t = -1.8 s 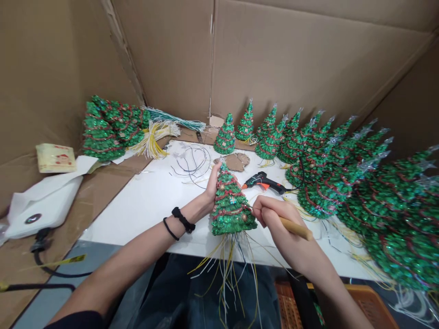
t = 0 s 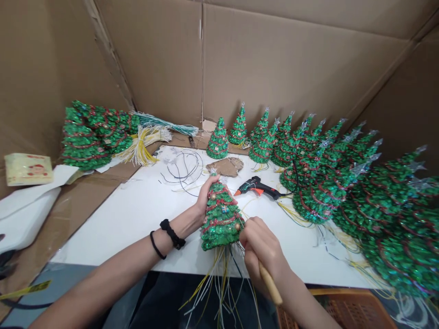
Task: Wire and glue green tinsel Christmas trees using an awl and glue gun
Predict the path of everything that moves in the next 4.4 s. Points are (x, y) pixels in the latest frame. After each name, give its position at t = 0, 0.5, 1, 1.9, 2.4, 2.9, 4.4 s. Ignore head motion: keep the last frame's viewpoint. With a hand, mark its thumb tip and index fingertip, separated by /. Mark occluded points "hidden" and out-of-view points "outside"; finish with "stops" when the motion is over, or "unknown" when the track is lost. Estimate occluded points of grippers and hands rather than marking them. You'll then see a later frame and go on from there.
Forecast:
wooden-handled awl: (261, 265) (263, 266) (283, 260) (283, 257) (287, 253) (281, 253) (272, 266)
right hand: (247, 243)/(248, 257) (252, 243)/(244, 243) (261, 237)/(259, 257) (261, 236)/(266, 256) (265, 233)/(266, 252) (260, 232)/(262, 253) (254, 243)/(257, 261)

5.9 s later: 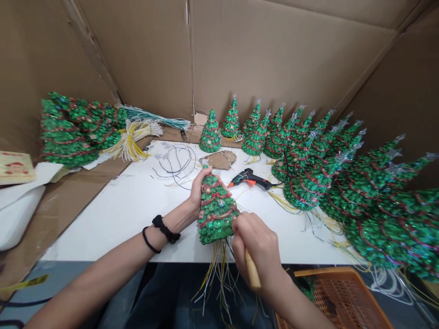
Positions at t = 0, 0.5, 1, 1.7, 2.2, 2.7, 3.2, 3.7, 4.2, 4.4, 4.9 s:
wooden-handled awl: (247, 255) (270, 244) (274, 234) (257, 252) (257, 254) (268, 243) (267, 237) (255, 245) (271, 249) (272, 249) (274, 245)
right hand: (243, 233)/(238, 246) (251, 223)/(252, 243) (254, 220)/(257, 238) (241, 233)/(244, 246) (246, 235)/(239, 240) (251, 224)/(246, 230) (252, 221)/(250, 235) (242, 227)/(241, 242) (254, 227)/(249, 244) (254, 226)/(249, 243) (255, 225)/(251, 242)

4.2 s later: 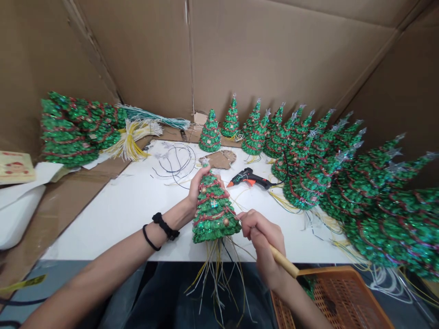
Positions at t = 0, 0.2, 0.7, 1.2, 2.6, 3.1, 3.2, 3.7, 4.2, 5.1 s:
wooden-handled awl: (270, 248) (271, 248) (273, 244) (278, 223) (254, 213) (243, 213) (242, 214) (250, 207) (250, 214) (243, 215)
right hand: (253, 226)/(248, 243) (253, 225)/(248, 242) (254, 224)/(250, 241) (257, 213)/(260, 228) (235, 206)/(229, 205) (233, 201)/(231, 204) (234, 201)/(231, 203) (244, 195)/(240, 198) (238, 206)/(230, 206) (231, 206)/(223, 211)

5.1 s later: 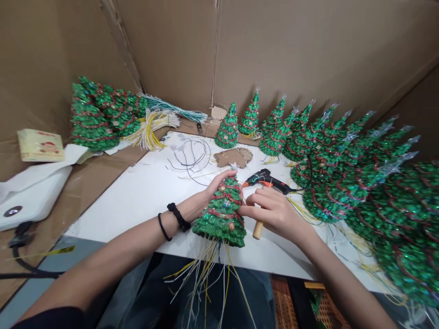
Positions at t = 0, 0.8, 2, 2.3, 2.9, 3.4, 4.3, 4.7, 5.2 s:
wooden-handled awl: (261, 219) (280, 215) (310, 266) (307, 248) (301, 251) (294, 252) (254, 288) (257, 275) (259, 264)
left hand: (236, 172)/(238, 189) (230, 166)/(231, 185) (225, 163)/(230, 180) (225, 164)/(231, 181) (228, 164)/(231, 189) (227, 166)/(231, 187) (228, 164)/(232, 186) (228, 163)/(233, 182) (228, 164)/(233, 182)
right hand: (249, 208)/(238, 212) (264, 203)/(259, 212) (297, 244)/(275, 265) (290, 226)/(271, 252) (280, 219)/(270, 256) (278, 218)/(269, 260) (240, 275)/(240, 278) (243, 267)/(238, 259) (249, 253)/(241, 253)

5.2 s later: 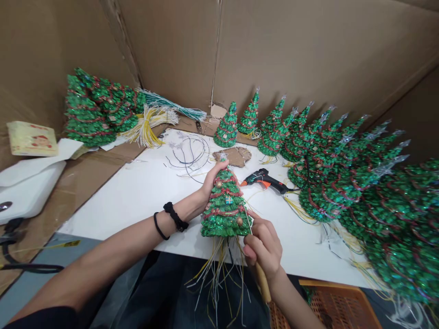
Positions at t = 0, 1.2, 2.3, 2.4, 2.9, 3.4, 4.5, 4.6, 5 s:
green Christmas tree with dangling wires: (226, 204) (224, 213) stops
wooden-handled awl: (257, 261) (307, 243) (276, 208) (276, 207) (280, 207) (279, 208) (282, 209) (287, 214) (285, 210)
right hand: (247, 250)/(240, 250) (292, 216)/(279, 252) (268, 192)/(279, 221) (269, 192)/(280, 220) (271, 191)/(280, 221) (270, 192)/(281, 221) (275, 192)/(282, 225) (279, 194)/(283, 229) (277, 192)/(283, 225)

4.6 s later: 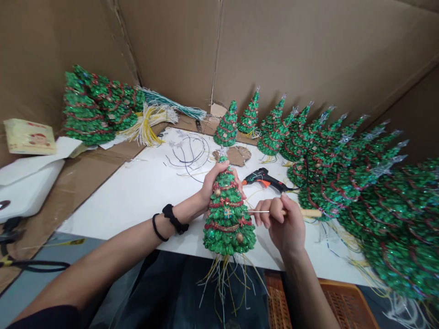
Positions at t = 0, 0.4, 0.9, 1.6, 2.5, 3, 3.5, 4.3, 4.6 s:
wooden-handled awl: (287, 213) (285, 209) (285, 209) (288, 215) (286, 230) (269, 252) (280, 226) (273, 223) (271, 219)
left hand: (229, 162)/(236, 185) (231, 162)/(238, 186) (229, 162)/(236, 186) (230, 164)/(237, 186) (226, 162)/(233, 183) (224, 161)/(225, 180) (225, 161)/(229, 178) stops
right hand: (280, 193)/(283, 228) (277, 191)/(284, 223) (277, 192)/(286, 226) (279, 196)/(283, 230) (288, 208)/(275, 238) (269, 244)/(251, 245) (266, 207)/(253, 197) (254, 207)/(244, 202) (251, 204)/(248, 203)

